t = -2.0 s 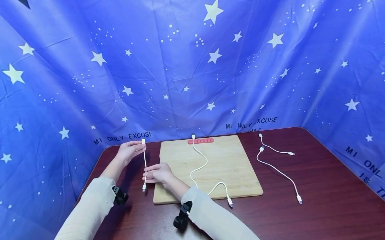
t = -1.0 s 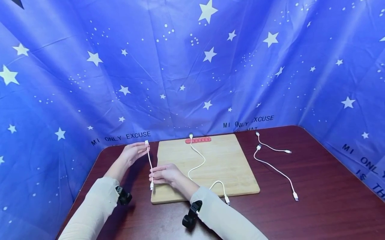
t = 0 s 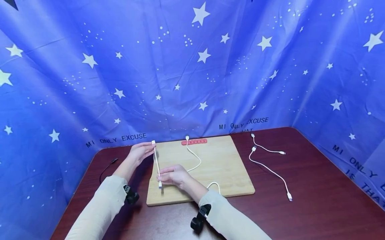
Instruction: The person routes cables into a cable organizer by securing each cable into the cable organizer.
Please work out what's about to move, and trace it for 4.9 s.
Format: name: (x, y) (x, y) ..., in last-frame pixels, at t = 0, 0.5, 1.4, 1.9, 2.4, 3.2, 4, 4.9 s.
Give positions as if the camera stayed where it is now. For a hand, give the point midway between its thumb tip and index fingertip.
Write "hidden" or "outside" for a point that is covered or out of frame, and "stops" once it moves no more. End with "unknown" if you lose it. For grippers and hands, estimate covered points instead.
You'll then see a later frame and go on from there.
short white USB cable: (158, 164) (166, 163) (178, 160) (184, 159) (188, 158) (191, 158) (195, 157) (194, 153)
left hand: (156, 145) (164, 143) (176, 140) (182, 139) (186, 138) (189, 139) (193, 140) (194, 137)
right hand: (160, 176) (170, 176) (183, 172) (189, 171) (192, 170) (196, 171) (200, 169) (200, 165)

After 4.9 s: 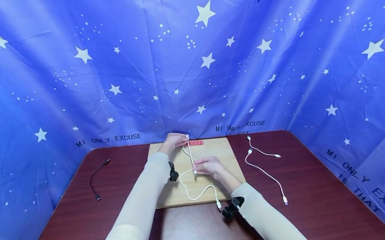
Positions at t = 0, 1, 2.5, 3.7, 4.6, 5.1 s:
left hand: (190, 138) (190, 137) (188, 137) (162, 142) (132, 152) (114, 157)
right hand: (197, 167) (194, 165) (193, 163) (184, 165) (171, 173) (158, 177)

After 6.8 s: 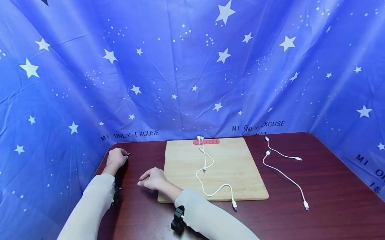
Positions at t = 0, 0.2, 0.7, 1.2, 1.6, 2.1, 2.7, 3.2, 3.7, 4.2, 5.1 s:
short black USB cable: (119, 167) (120, 167) (134, 169) (145, 166) (148, 164) (150, 163) (161, 164) (169, 165) (178, 165) (185, 165) (197, 159)
left hand: (128, 157) (130, 156) (144, 156) (157, 151) (161, 146) (162, 143) (168, 141) (173, 141) (179, 141) (185, 142) (193, 139)
right hand: (140, 184) (138, 183) (138, 180) (147, 174) (147, 175) (150, 177) (163, 177) (172, 175) (181, 176) (188, 177) (202, 174)

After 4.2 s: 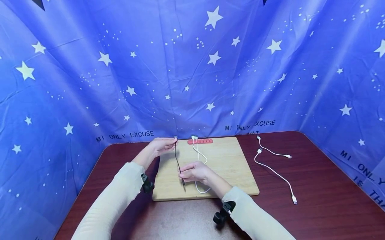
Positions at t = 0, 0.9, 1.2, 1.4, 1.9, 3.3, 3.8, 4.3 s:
short black USB cable: (178, 163) (190, 158) (195, 158) (197, 157) (200, 154) stops
left hand: (179, 141) (187, 138) (192, 137) (195, 136) (200, 134) (203, 134) stops
right hand: (182, 175) (195, 172) (200, 171) (201, 170) (205, 166) (206, 160) stops

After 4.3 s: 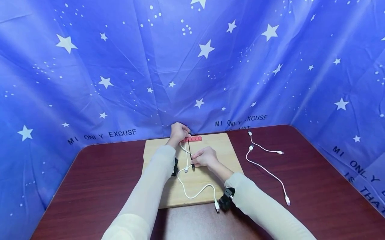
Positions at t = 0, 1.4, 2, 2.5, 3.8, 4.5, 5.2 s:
left hand: (192, 134) (192, 134) (188, 134) (187, 140) (191, 152) (199, 154) (219, 161)
right hand: (194, 162) (194, 161) (199, 160) (206, 159) (221, 159) (233, 154) (246, 152)

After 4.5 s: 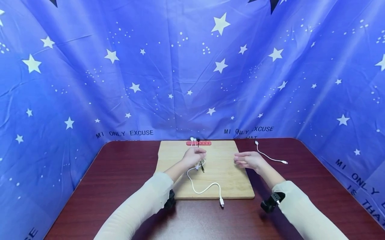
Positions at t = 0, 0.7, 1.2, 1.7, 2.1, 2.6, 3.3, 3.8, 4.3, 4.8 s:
long white USB cable: (272, 177) (272, 177) (272, 177) (272, 177) (273, 177) (275, 177) (272, 187) (273, 187) (269, 186) (269, 187)
left hand: (209, 154) (227, 162) (245, 169) (263, 175) (272, 175) (273, 173) (273, 181) (275, 181) (275, 184) (278, 199)
right hand: (239, 157) (252, 156) (258, 158) (261, 157) (261, 156) (260, 156) (256, 160) (256, 156) (259, 152) (258, 149)

